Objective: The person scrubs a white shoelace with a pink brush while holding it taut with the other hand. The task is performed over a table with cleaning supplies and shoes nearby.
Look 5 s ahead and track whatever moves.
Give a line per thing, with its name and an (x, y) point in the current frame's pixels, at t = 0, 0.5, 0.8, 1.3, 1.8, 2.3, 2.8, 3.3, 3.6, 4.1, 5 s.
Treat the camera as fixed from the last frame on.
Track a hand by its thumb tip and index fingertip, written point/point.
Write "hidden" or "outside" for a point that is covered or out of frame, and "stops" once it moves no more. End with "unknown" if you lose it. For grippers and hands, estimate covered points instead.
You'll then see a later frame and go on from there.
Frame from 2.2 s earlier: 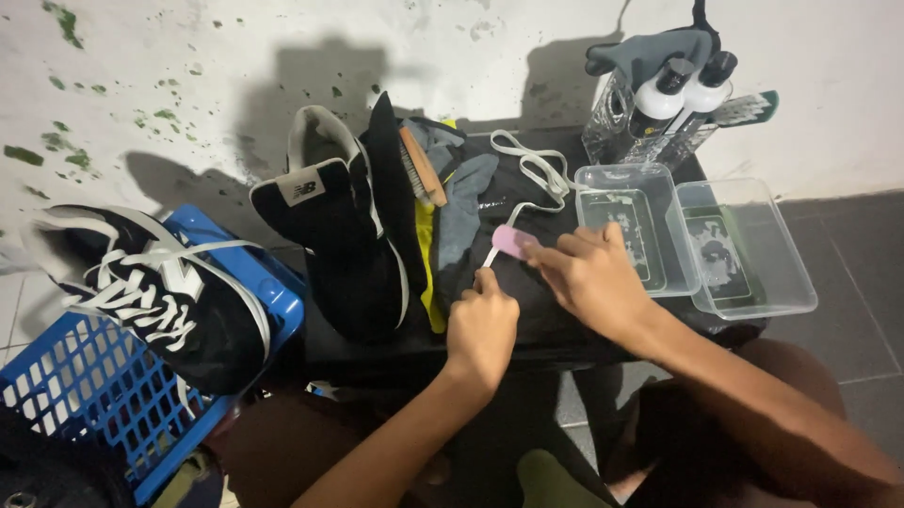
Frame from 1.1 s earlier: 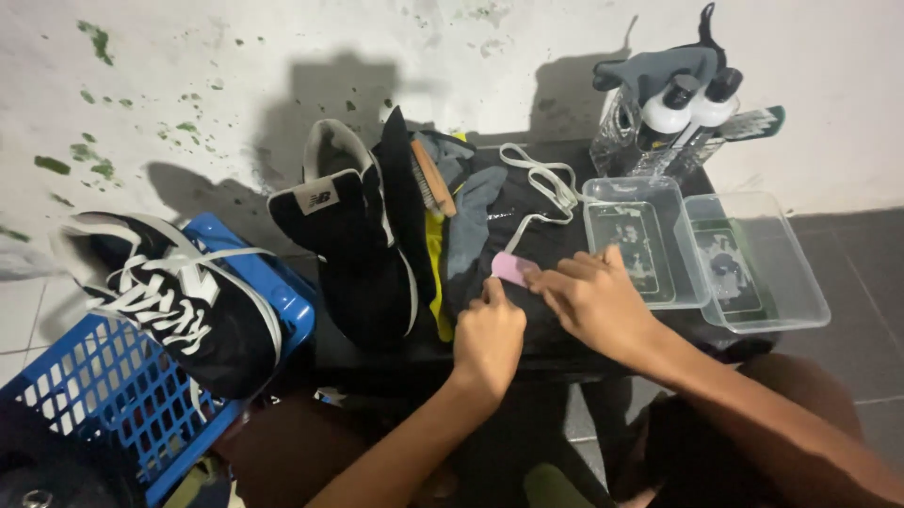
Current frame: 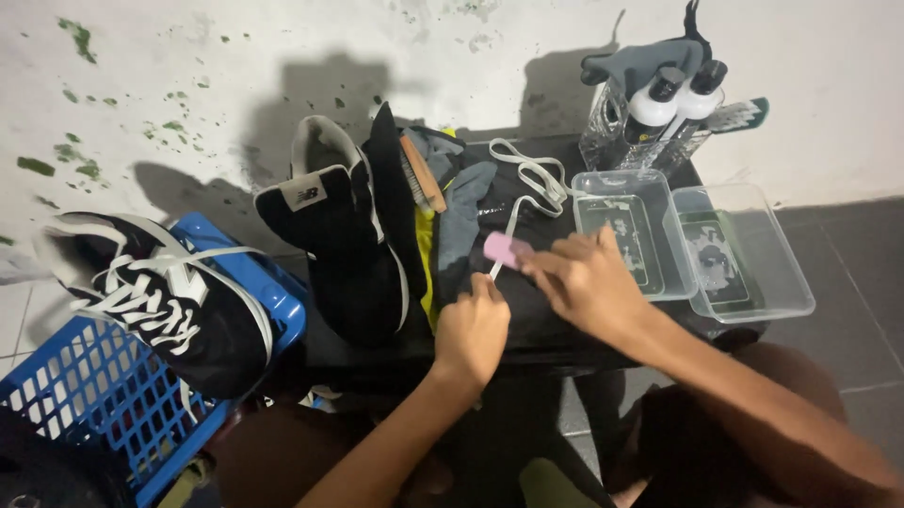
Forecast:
small pink brush: (510, 251) (519, 249) (519, 248) (515, 258) (514, 258) (519, 254) (512, 267) (522, 250) (524, 251) (512, 272) (518, 254)
left hand: (485, 297)/(483, 284) (490, 303)/(484, 290) (490, 305)/(485, 291) (490, 305)/(484, 300) (492, 308)/(490, 312) (492, 307)/(491, 314) (492, 307)/(491, 318) (491, 308)/(492, 319) (492, 308)/(493, 321) (492, 307)/(493, 318) (486, 309)/(485, 319)
right hand: (532, 268)/(534, 273) (544, 264)/(543, 268) (539, 268)/(536, 267) (539, 280)/(538, 281) (537, 281)/(536, 281) (541, 275)/(540, 276) (533, 292)/(537, 296) (545, 269)/(543, 267) (545, 274)/(540, 272) (534, 293)/(531, 292) (538, 283)/(538, 277)

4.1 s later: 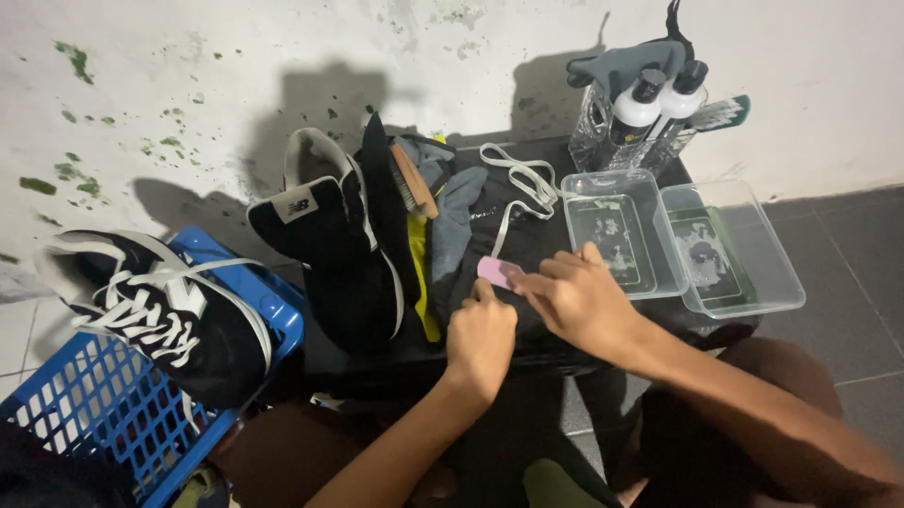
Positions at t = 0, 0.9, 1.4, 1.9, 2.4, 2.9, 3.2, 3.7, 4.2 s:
small pink brush: (503, 274) (508, 256) (506, 258) (500, 256) (507, 248) (493, 274) (496, 274) (506, 251) (494, 276)
left hand: (485, 309)/(487, 320) (480, 311)/(479, 321) (478, 307)/(476, 299) (476, 305)/(475, 286) (481, 306)/(478, 290) (481, 303)/(474, 288) (482, 305)/(475, 287) (482, 307)/(476, 294) (483, 309)/(479, 305)
right hand: (525, 294)/(522, 293) (529, 284)/(528, 278) (527, 280)/(526, 278) (522, 278)/(523, 277) (521, 262)/(525, 263) (513, 293)/(514, 298) (520, 295)/(526, 299) (526, 265)/(525, 265) (516, 290)/(517, 295)

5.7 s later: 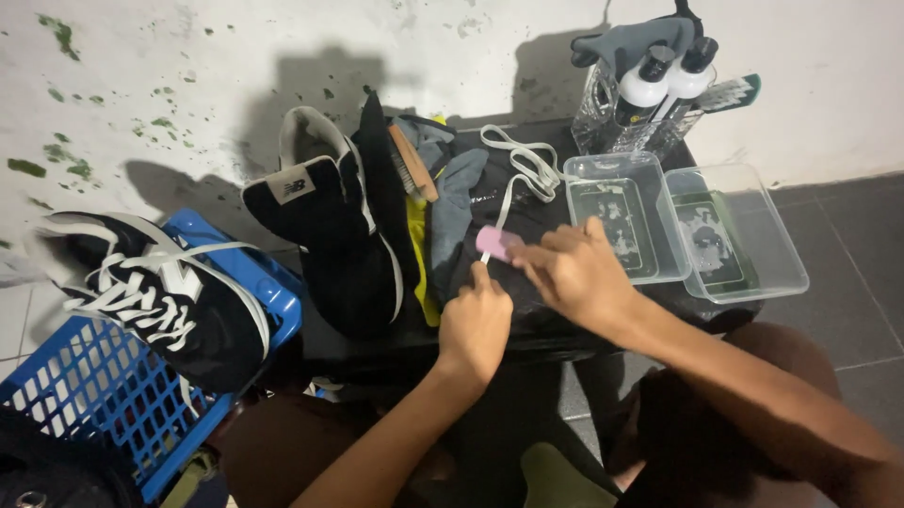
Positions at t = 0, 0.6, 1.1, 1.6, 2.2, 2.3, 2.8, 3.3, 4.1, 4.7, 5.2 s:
left hand: (486, 294)/(482, 297) (486, 293)/(481, 298) (487, 294)/(483, 298) (486, 297)/(484, 300) (486, 294)/(484, 302) (486, 294)/(483, 302) (488, 295)/(484, 302) (486, 294)/(482, 294) (482, 293)/(482, 287) (482, 297)/(478, 283) (478, 295)/(479, 272)

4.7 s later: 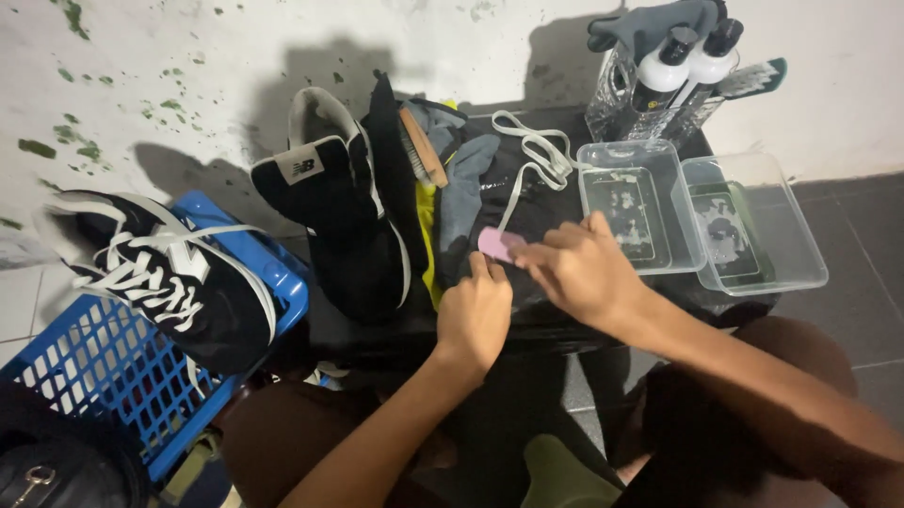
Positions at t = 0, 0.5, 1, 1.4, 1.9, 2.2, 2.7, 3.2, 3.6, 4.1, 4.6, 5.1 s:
small pink brush: (503, 246) (512, 230) (506, 239) (504, 247) (511, 236) (511, 232) (623, 177) (539, 228) (527, 218) (510, 243) (522, 225) (514, 246)
right hand: (525, 267)/(526, 265) (535, 247)/(536, 247) (527, 257)/(530, 256) (524, 259)/(529, 266) (528, 256)/(533, 256) (525, 252)/(535, 256) (638, 197)/(631, 193) (567, 248)/(561, 248) (550, 236)/(547, 234) (529, 262)/(534, 262) (538, 244)/(541, 241) (537, 261)/(535, 261)

